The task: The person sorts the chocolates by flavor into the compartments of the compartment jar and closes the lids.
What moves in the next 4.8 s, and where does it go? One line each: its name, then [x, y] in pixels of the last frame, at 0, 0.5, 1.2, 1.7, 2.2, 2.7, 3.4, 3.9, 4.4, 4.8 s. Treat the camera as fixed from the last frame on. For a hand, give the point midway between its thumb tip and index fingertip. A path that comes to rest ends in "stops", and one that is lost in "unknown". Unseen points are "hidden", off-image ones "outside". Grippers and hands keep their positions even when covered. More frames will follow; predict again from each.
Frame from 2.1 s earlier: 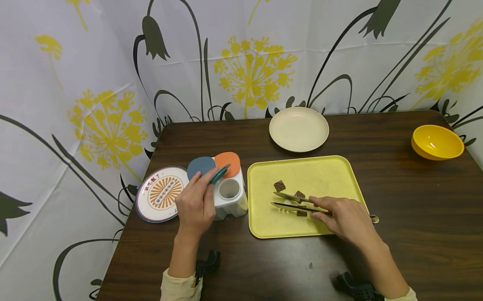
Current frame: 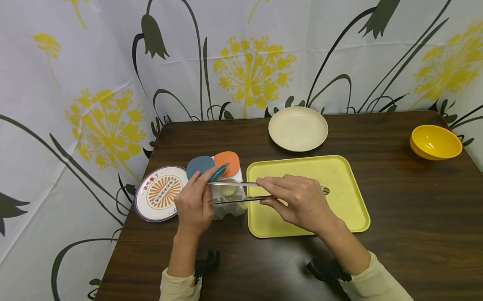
metal tongs: [257, 191] [262, 193] [331, 189] [379, 190] [404, 202] [404, 202] [403, 203] [417, 215] stops
left hand: [205, 176] [204, 176] [204, 176] [205, 176] [205, 176] [205, 176] [205, 176] [206, 176] [208, 178] [213, 183]
right hand: [250, 192] [255, 193] [315, 188] [364, 187] [389, 195] [388, 198] [389, 197] [354, 180] [267, 190] [231, 188]

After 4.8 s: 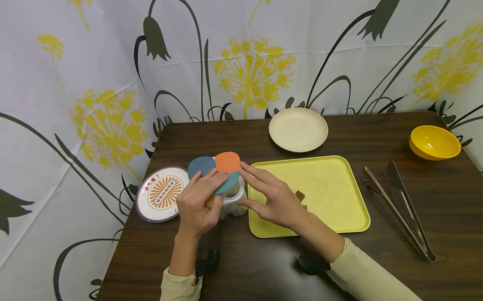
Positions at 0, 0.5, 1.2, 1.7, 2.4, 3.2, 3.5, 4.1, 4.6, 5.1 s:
left hand: [214, 183] [217, 185] [216, 184] [216, 186] [216, 186] [216, 194] [216, 199] [228, 194] stops
right hand: [232, 188] [223, 190] [224, 198] [223, 198] [225, 198] [228, 187] [234, 177] [230, 196] stops

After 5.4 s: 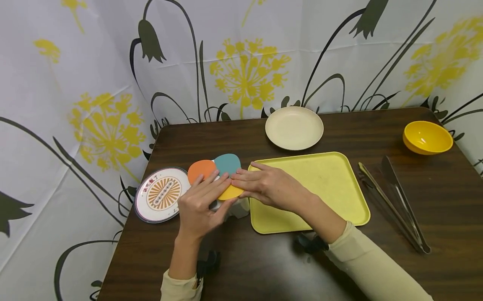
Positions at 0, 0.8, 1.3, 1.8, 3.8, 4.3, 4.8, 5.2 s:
metal tongs: [399, 204] [399, 204] [399, 204] [399, 204] [394, 186] [350, 191] [331, 197] [332, 198]
left hand: [223, 187] [216, 181] stops
right hand: [228, 188] [233, 180] [270, 176] [357, 171] [377, 181] [334, 188] [316, 197] [316, 198]

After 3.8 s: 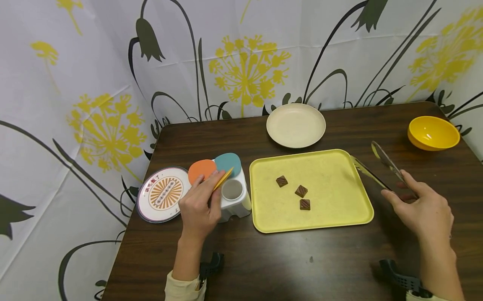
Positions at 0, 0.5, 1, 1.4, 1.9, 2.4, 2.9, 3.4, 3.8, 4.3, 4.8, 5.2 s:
metal tongs: [398, 185] [353, 190] [333, 196] [334, 198] [334, 197] [331, 191] [301, 187] [274, 195] [271, 196] [271, 195] [286, 188] [309, 181]
square brown chocolate: [301, 191] [301, 191] [301, 191] [301, 191] [304, 186] [298, 177] [265, 178] [237, 190] [234, 191] [235, 194] hidden hidden
right hand: [381, 179] [337, 186] [318, 196] [318, 197] [319, 196] [317, 191] [291, 188] [265, 195] [261, 196] [262, 195] [276, 188] [296, 182]

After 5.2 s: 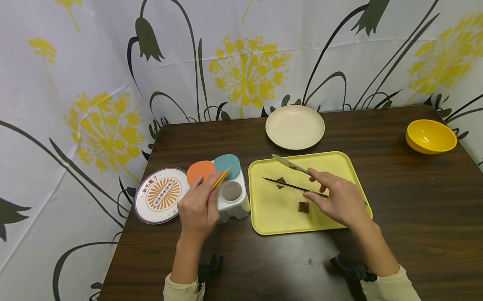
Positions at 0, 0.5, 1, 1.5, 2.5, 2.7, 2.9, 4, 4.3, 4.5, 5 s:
metal tongs: [309, 182] [309, 188] [310, 188] [310, 187] [283, 192] [276, 196] [272, 197] [322, 192] [337, 206] [339, 209] [341, 208]
square brown chocolate: [281, 183] [281, 183] [281, 177] [281, 175] [238, 183] [232, 188] hidden hidden hidden hidden hidden
right hand: [295, 183] [295, 189] [295, 189] [296, 187] [271, 192] [265, 195] [262, 197] [309, 195] [321, 206] [324, 209] [325, 208]

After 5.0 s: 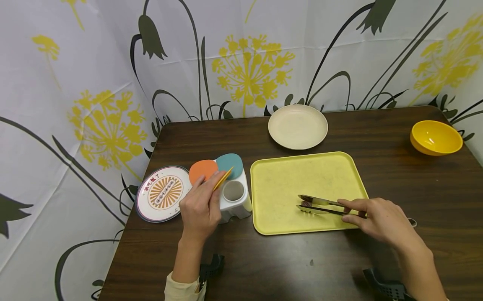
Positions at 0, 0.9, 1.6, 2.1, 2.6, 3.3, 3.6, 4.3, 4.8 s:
metal tongs: [343, 209] [338, 196] [282, 192] [274, 194] [278, 194] [351, 194] [384, 199] [413, 208] [413, 208]
square brown chocolate: [306, 204] [296, 187] [238, 191] [233, 192] [235, 198] stops
right hand: [328, 209] [323, 196] [271, 193] [265, 195] [269, 195] [335, 192] [369, 196] [402, 201] [401, 201]

